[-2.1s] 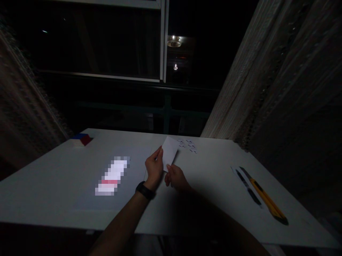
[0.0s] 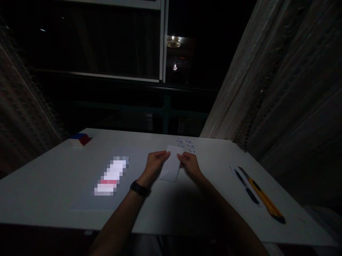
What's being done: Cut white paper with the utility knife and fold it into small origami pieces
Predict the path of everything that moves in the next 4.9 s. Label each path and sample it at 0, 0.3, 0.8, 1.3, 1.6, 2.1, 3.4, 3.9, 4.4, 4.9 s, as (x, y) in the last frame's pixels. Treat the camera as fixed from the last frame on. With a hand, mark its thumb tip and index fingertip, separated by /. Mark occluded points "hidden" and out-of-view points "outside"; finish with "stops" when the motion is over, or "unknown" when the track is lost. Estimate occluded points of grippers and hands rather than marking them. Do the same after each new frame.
folded white paper: (172, 164) (173, 169) (175, 169) (172, 163) (174, 159) (178, 157) (177, 162) (177, 169) stops
left hand: (170, 154)/(170, 152) (172, 156)/(170, 160) (175, 157)/(171, 163) (169, 152)/(168, 155) (170, 154)/(168, 157) (166, 149)/(168, 152) (174, 155)/(170, 148) (172, 155)/(170, 151) stops
right hand: (177, 155)/(182, 161) (179, 153)/(184, 162) (181, 153)/(183, 159) (176, 154)/(178, 163) (182, 151)/(179, 149) (181, 152)/(179, 153) (182, 150)/(182, 158) (177, 154)/(177, 161) stops

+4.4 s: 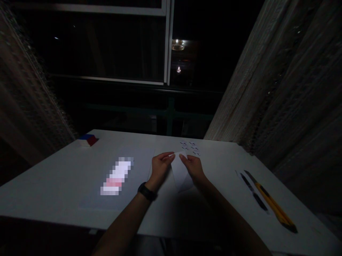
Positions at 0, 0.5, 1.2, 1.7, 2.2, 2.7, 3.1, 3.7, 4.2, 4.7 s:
folded white paper: (182, 172) (181, 172) (182, 172) (181, 172) (180, 174) (178, 176) (176, 174) (173, 170) stops
left hand: (176, 156)/(174, 153) (175, 156)/(173, 154) (175, 156)/(174, 153) (176, 157)/(176, 156) (175, 158)/(176, 157) (172, 157)/(172, 156) (170, 156)/(170, 155) (167, 153)/(166, 152) (166, 153)/(165, 151) (169, 152)/(176, 151)
right hand: (180, 156)/(180, 162) (181, 156)/(180, 162) (181, 156)/(181, 162) (183, 156)/(186, 162) (182, 156)/(185, 163) (180, 157)/(182, 166) (178, 158)/(182, 168) stops

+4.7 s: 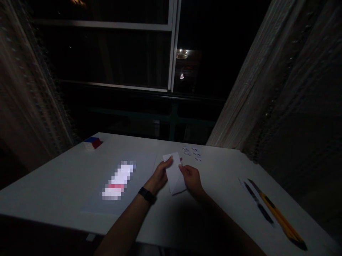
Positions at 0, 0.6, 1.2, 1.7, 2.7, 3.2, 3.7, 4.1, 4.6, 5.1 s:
folded white paper: (174, 174) (172, 174) (171, 174) (170, 172) (165, 167) (164, 164) (172, 185) (177, 197) (173, 190) (178, 169)
left hand: (172, 157)/(178, 157) (172, 157)/(177, 156) (170, 156)/(175, 156) (168, 156)/(174, 155) (162, 152)/(167, 151) (159, 151)/(165, 149) (164, 160)/(168, 158) (179, 187)/(178, 187) (173, 181)/(172, 180) (173, 166)/(170, 168)
right hand: (180, 166)/(183, 176) (178, 167)/(180, 176) (176, 169)/(178, 178) (175, 169)/(178, 179) (174, 170)/(176, 181) (180, 164)/(178, 171) (183, 179)/(184, 181) (186, 186)/(186, 188) (195, 176)/(193, 180) (187, 163)/(188, 165)

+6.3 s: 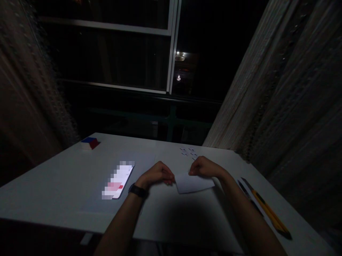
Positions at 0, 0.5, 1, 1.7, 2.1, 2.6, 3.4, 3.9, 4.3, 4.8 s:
folded white paper: (193, 183) (185, 181) (183, 184) (185, 188) (187, 187) (190, 184) (176, 159) (177, 160) (180, 163) (179, 173)
left hand: (174, 179)/(174, 181) (181, 172)/(180, 174) (182, 172)/(180, 175) (182, 177)/(181, 180) (182, 177)/(181, 181) (180, 176)/(180, 180) (173, 157)/(181, 157) (172, 157)/(177, 156) (168, 155)/(172, 156) (172, 159)/(172, 155)
right hand: (191, 174)/(191, 175) (183, 174)/(186, 174) (184, 173)/(187, 174) (186, 176)/(184, 179) (187, 175)/(185, 177) (191, 173)/(189, 175) (191, 177)/(184, 174) (190, 161)/(191, 156) (194, 162)/(193, 163) (196, 176)/(195, 172)

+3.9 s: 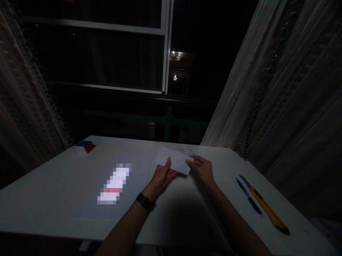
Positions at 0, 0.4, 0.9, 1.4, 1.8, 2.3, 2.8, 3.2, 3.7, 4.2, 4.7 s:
folded white paper: (174, 161) (178, 163) (177, 173) (173, 190) (177, 203) (177, 203) (176, 202) (180, 205) (178, 205) (180, 201) (180, 201)
yellow utility knife: (266, 206) (266, 206) (266, 206) (266, 206) (266, 206) (256, 193) (255, 184) (202, 177) (189, 172) (195, 179) (195, 180)
left hand: (169, 157)/(175, 156) (165, 156)/(169, 157) (169, 159)/(170, 155) (177, 177)/(180, 168) (184, 196)/(184, 179) (184, 201)/(182, 177) (177, 195)/(177, 178) (183, 198)/(172, 185) (189, 217)/(187, 195) stops
right hand: (187, 161)/(189, 156) (191, 162)/(191, 162) (195, 176)/(193, 172) (174, 228)/(171, 204) (235, 202)/(228, 196) (255, 195)/(254, 194) (255, 189)/(253, 181) (200, 185)/(197, 182) (190, 180)/(182, 170) (193, 189)/(180, 181) (192, 190)/(179, 183)

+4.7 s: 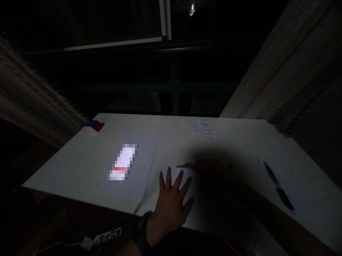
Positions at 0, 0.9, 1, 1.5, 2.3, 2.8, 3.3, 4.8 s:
yellow utility knife: (203, 166) (211, 167) (212, 167) (210, 167) (201, 167) (203, 166) (205, 166) (219, 167)
right hand: (200, 173)/(185, 165) (207, 172)/(192, 164) (209, 173)/(194, 165) (206, 172)/(191, 164) (197, 172)/(183, 165) (200, 171)/(185, 165) (202, 171)/(187, 165) (216, 173)/(200, 166)

